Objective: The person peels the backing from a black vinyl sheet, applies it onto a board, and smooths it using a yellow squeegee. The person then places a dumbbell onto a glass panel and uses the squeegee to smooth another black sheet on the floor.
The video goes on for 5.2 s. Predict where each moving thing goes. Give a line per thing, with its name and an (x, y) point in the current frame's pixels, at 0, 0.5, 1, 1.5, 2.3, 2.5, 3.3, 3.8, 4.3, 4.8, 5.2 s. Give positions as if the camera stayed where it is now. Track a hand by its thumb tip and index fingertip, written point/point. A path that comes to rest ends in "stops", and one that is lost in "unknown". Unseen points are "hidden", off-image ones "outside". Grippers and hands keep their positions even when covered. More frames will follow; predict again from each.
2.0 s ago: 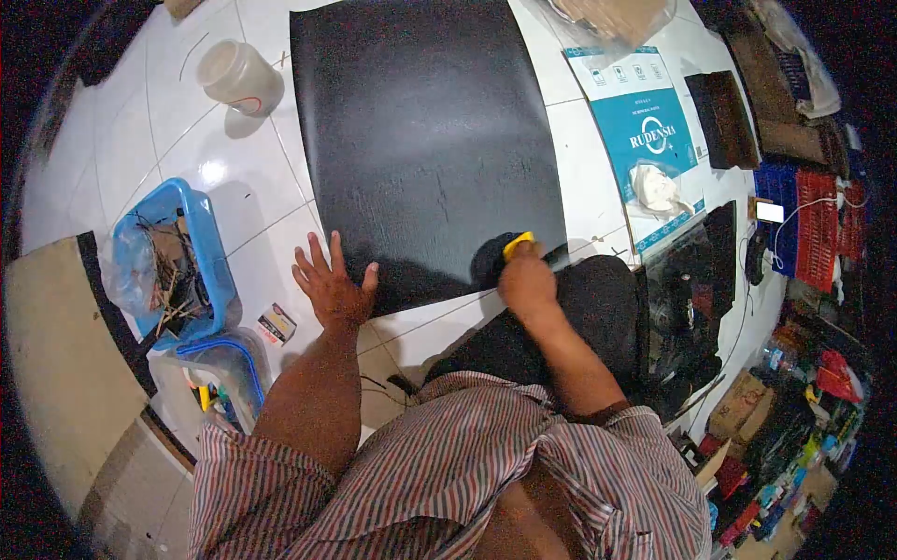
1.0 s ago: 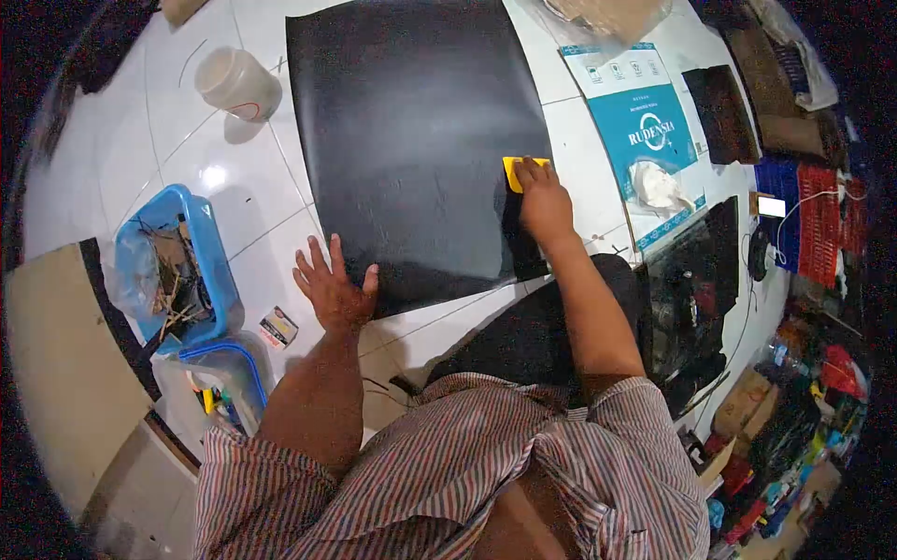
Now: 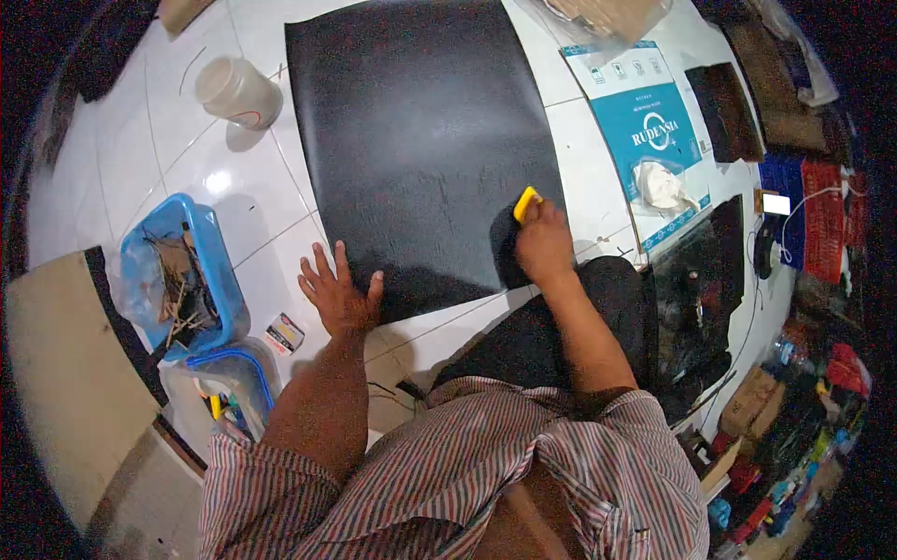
yellow squeegee: (528, 204) (511, 190) (554, 183) (544, 170) (544, 167) (542, 164) (548, 162) (538, 161) (517, 172) (498, 174) (492, 167)
right hand: (529, 228)/(538, 198) (502, 209)/(522, 184) (556, 179)/(566, 176) (535, 178)/(564, 160) (535, 177)/(564, 156) (535, 174)/(564, 154) (538, 174)/(570, 154) (529, 174)/(557, 150) (513, 185)/(536, 156) (494, 187)/(517, 157) (491, 180)/(514, 148)

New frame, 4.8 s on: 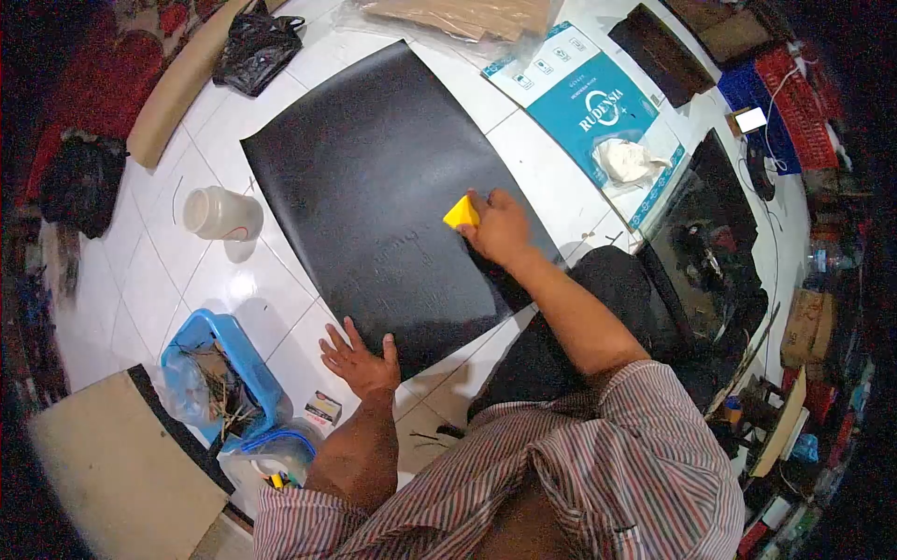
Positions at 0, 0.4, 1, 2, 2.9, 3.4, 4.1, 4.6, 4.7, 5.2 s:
yellow squeegee: (462, 214) (454, 210) (442, 223) (422, 217) (408, 214) (412, 208) (360, 272) (429, 288) stops
right hand: (463, 227)/(474, 192) (457, 222)/(468, 184) (444, 233)/(449, 197) (423, 230)/(427, 193) (411, 229)/(409, 192) (413, 223)/(416, 185) (367, 280)/(360, 246) (438, 293)/(426, 255) (438, 299)/(422, 263) (436, 300)/(421, 264)

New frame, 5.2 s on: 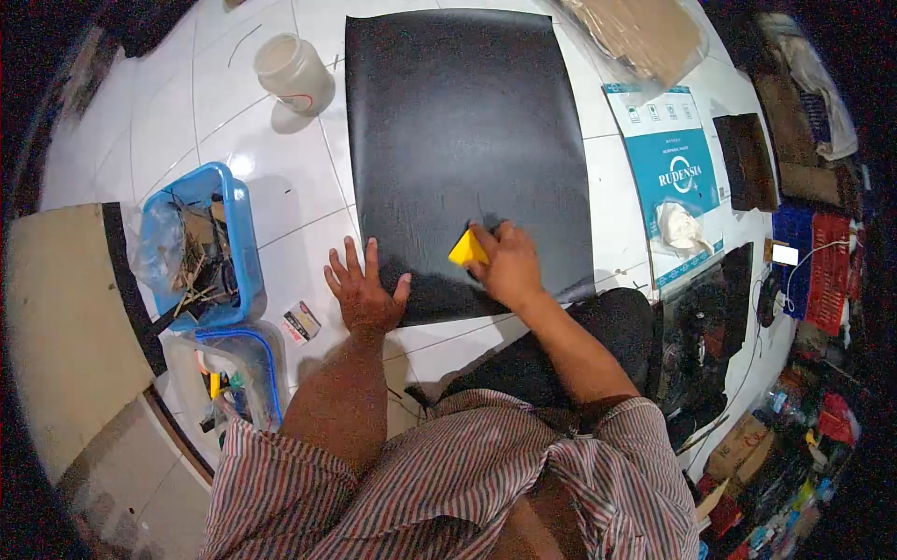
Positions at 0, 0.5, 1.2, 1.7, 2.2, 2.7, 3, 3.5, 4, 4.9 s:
yellow squeegee: (468, 251) (463, 231) (424, 217) (420, 214) (418, 215) (407, 191) (394, 204) (400, 195) (384, 183) (475, 176)
right hand: (474, 262)/(477, 222) (466, 248)/(473, 208) (427, 234)/(429, 194) (427, 231)/(426, 191) (424, 233)/(422, 193) (413, 209)/(413, 169) (402, 215)/(399, 177) (406, 210)/(405, 171) (387, 199)/(391, 160) (468, 186)/(493, 156)

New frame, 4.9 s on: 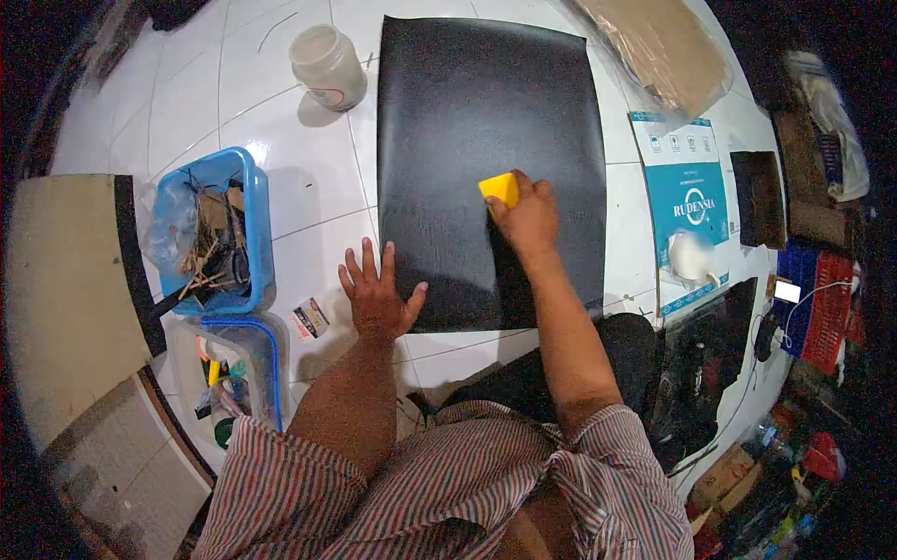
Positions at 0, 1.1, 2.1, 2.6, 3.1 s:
yellow squeegee: (499, 190) (618, 223) (446, 228) (594, 232) (628, 274)
right hand: (491, 200)/(518, 172) (613, 218)/(640, 214) (454, 233)/(463, 209) (596, 231)/(609, 216) (636, 274)/(647, 262)

